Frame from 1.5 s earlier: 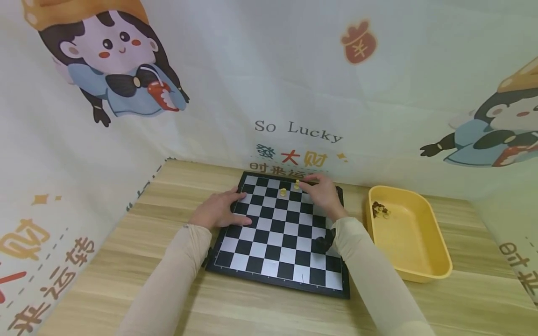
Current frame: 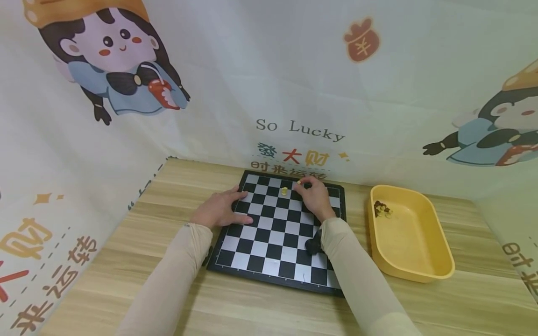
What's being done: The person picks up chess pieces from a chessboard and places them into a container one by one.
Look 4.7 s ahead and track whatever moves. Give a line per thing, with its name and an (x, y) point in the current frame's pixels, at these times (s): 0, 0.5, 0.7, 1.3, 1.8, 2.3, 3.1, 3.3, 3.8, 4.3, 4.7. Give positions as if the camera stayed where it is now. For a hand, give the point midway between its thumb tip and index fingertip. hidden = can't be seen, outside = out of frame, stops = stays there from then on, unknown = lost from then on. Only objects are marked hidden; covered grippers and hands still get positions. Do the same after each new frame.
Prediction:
small gold chess piece: (299, 183) (299, 183) (300, 183) (302, 182) (311, 180) (319, 179) (349, 183) (363, 183) (390, 190) (392, 201) (387, 208)
right hand: (289, 182) (289, 183) (289, 184) (293, 183) (301, 181) (309, 179) (336, 184) (349, 185) (373, 190) (374, 201) (370, 207)

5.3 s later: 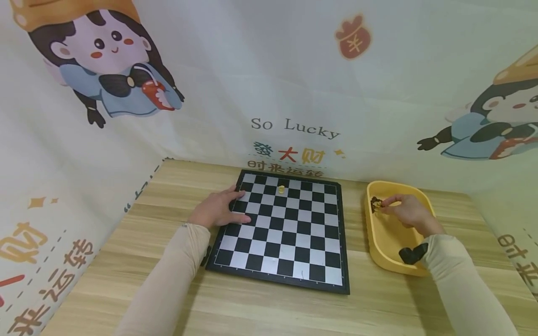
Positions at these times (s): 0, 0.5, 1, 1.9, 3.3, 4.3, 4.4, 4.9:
right hand: (367, 205) (366, 197) (345, 184) (303, 179) (273, 182) stops

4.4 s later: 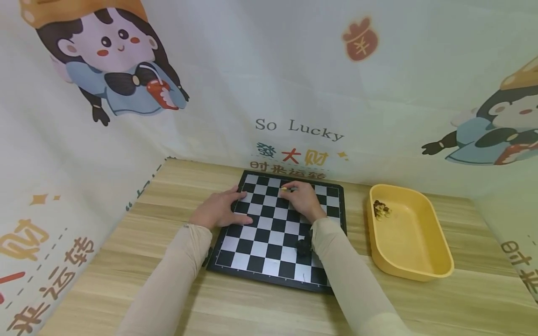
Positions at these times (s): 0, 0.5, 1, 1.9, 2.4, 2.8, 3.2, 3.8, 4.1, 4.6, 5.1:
small gold chess piece: (283, 189) (284, 189) (284, 188) (298, 180) (314, 182) (333, 181) (358, 178) (384, 185) (390, 193) (388, 204) (387, 208)
right hand: (273, 188) (274, 187) (275, 187) (287, 181) (304, 183) (320, 182) (342, 179) (367, 186) (373, 190) (373, 202) (374, 200)

